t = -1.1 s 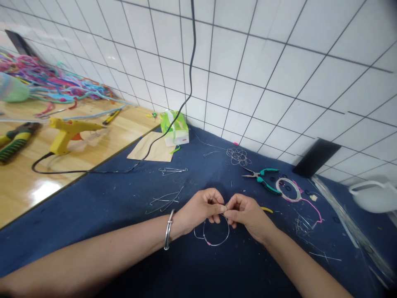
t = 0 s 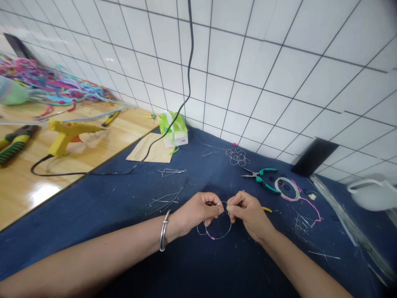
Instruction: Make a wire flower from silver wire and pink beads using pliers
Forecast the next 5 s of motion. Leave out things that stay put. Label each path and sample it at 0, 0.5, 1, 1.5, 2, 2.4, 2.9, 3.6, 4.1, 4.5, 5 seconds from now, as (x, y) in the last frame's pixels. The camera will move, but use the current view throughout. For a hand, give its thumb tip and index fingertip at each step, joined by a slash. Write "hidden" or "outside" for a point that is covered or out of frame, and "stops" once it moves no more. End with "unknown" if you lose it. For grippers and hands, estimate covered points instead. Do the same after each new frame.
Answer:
yellow-handled pliers: (265, 209) (265, 209) (265, 209) (265, 209) (265, 209) (257, 221) (258, 219) (251, 225) (248, 226) stops
right hand: (229, 209)/(234, 208) (231, 203)/(230, 199) (230, 203)/(229, 202) (231, 201)/(231, 200) (238, 195)/(235, 188) (262, 237)/(260, 210) (259, 220)/(256, 211) (245, 232)/(246, 219) (244, 236)/(243, 219) (246, 235)/(244, 220) (244, 240)/(242, 222)

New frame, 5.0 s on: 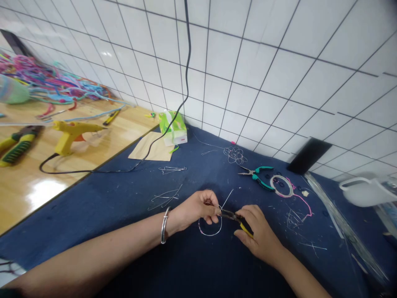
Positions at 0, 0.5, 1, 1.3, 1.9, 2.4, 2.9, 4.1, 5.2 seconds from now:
silver wire loop with pink beads: (210, 220) (211, 217) (211, 218) (213, 218) (213, 217) (214, 216) stops
left hand: (221, 211)/(219, 208) (222, 208)/(218, 206) (222, 208)/(217, 207) (222, 208)/(218, 207) (221, 207)/(218, 206) (222, 205)/(219, 205) (221, 205)/(219, 206) (223, 205)/(219, 205) (222, 202)/(218, 202)
right hand: (238, 232)/(237, 216) (237, 230)/(237, 213) (238, 229)/(236, 215) (238, 227)/(236, 214) (239, 225)/(236, 212) (239, 224)/(236, 211) (240, 224)/(235, 213) stops

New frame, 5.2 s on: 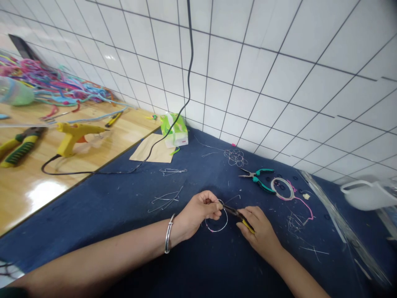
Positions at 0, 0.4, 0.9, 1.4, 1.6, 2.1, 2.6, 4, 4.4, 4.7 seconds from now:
silver wire loop with pink beads: (216, 217) (216, 217) (216, 218) (214, 221) (215, 221) (216, 220) (216, 219) (217, 220) (215, 224) (211, 230)
yellow-handled pliers: (243, 219) (244, 218) (242, 220) (242, 222) (242, 221) (242, 220) (241, 220) (242, 222) (242, 224) (241, 228)
left hand: (222, 205)/(218, 204) (222, 207)/(219, 204) (224, 207)/(220, 205) (223, 211)/(221, 207) (224, 210)/(222, 206) (224, 210)/(219, 206) (225, 208)/(219, 204) (224, 209)/(219, 205) (222, 214)/(220, 206) (220, 221)/(220, 210)
right hand: (241, 224)/(238, 212) (242, 224)/(239, 210) (241, 226)/(238, 212) (241, 228)/(237, 215) (241, 228)/(237, 216) (241, 229)/(238, 214) (241, 226)/(237, 215) (240, 227)/(238, 218) (240, 229)/(237, 220) (239, 233)/(236, 224)

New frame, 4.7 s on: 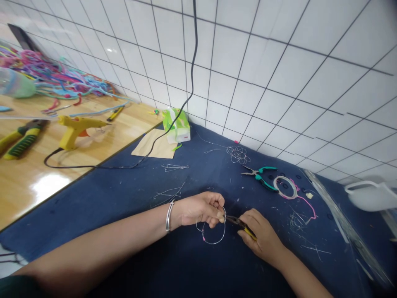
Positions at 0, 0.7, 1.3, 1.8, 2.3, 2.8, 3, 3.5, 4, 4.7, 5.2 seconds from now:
silver wire loop with pink beads: (214, 227) (213, 232) (215, 226) (216, 231) (216, 227) (216, 219) (216, 221) (215, 231) (213, 235) (211, 240) (212, 233)
yellow-handled pliers: (244, 226) (243, 229) (243, 226) (243, 229) (243, 226) (243, 222) (244, 223) (244, 227) (243, 229) (242, 235) (243, 231)
left hand: (223, 218)/(223, 208) (222, 223)/(224, 212) (224, 215)/(222, 207) (225, 220)/(223, 210) (225, 217)/(223, 208) (224, 210)/(221, 204) (225, 212)/(221, 206) (225, 219)/(223, 211) (223, 223)/(223, 214) (221, 230)/(223, 219) (222, 225)/(223, 213)
right hand: (241, 231)/(238, 222) (240, 234)/(240, 229) (240, 231)/(239, 223) (241, 233)/(241, 228) (240, 231)/(241, 225) (241, 227)/(241, 218) (241, 228)/(241, 220) (240, 234)/(240, 225) (239, 238)/(240, 228) (239, 239)/(241, 237) (239, 236)/(239, 230)

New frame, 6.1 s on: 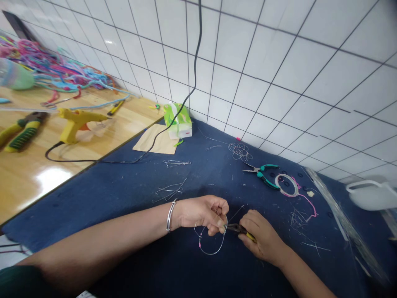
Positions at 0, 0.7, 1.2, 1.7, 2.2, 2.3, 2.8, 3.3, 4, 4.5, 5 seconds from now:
silver wire loop with pink beads: (212, 236) (218, 208) (216, 201) (217, 204) (217, 203) (218, 204) (217, 206) (218, 215) (221, 238) (219, 225) (217, 216)
yellow-handled pliers: (244, 231) (248, 205) (243, 205) (252, 201) stops
left hand: (222, 227)/(224, 217) (223, 198)/(223, 194) (219, 190)/(220, 184) (219, 192)/(220, 185) (217, 192)/(220, 186) (217, 192)/(219, 186) (220, 194)/(221, 189) (227, 205)/(226, 201) (231, 228)/(235, 224) (230, 216)/(228, 215) (228, 211)/(227, 212)
right hand: (241, 236)/(242, 234) (245, 212)/(248, 199) (236, 218)/(238, 203) (220, 219)/(224, 209) (224, 218)/(223, 210) (222, 219)/(223, 209) (226, 219)/(223, 211) (231, 210)/(231, 205) (235, 202)/(235, 203) (238, 203)/(240, 202) (241, 209)/(238, 213)

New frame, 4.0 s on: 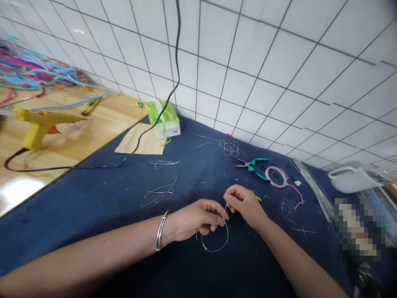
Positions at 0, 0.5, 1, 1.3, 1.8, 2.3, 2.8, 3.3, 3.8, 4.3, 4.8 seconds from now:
silver wire loop with pink beads: (215, 234) (212, 222) (210, 213) (210, 215) (209, 218) (211, 207) (211, 213) (212, 214) (214, 217) (213, 217) (211, 215)
left hand: (224, 223)/(228, 218) (222, 211)/(220, 211) (220, 207)/(220, 208) (222, 211)/(221, 212) (222, 211)/(221, 212) (214, 192)/(214, 195) (219, 197)/(216, 201) (217, 196)/(217, 201) (219, 198)/(219, 205) (222, 207)/(223, 206) (221, 205)/(220, 208)
right hand: (227, 197)/(227, 199) (230, 198)/(232, 197) (233, 204)/(230, 207) (232, 211)/(230, 215) (229, 207)/(229, 216) (214, 222)/(223, 213) (221, 215)/(225, 209) (225, 207)/(227, 210) (224, 203)/(224, 207) (223, 212)/(225, 218) (234, 198)/(232, 208)

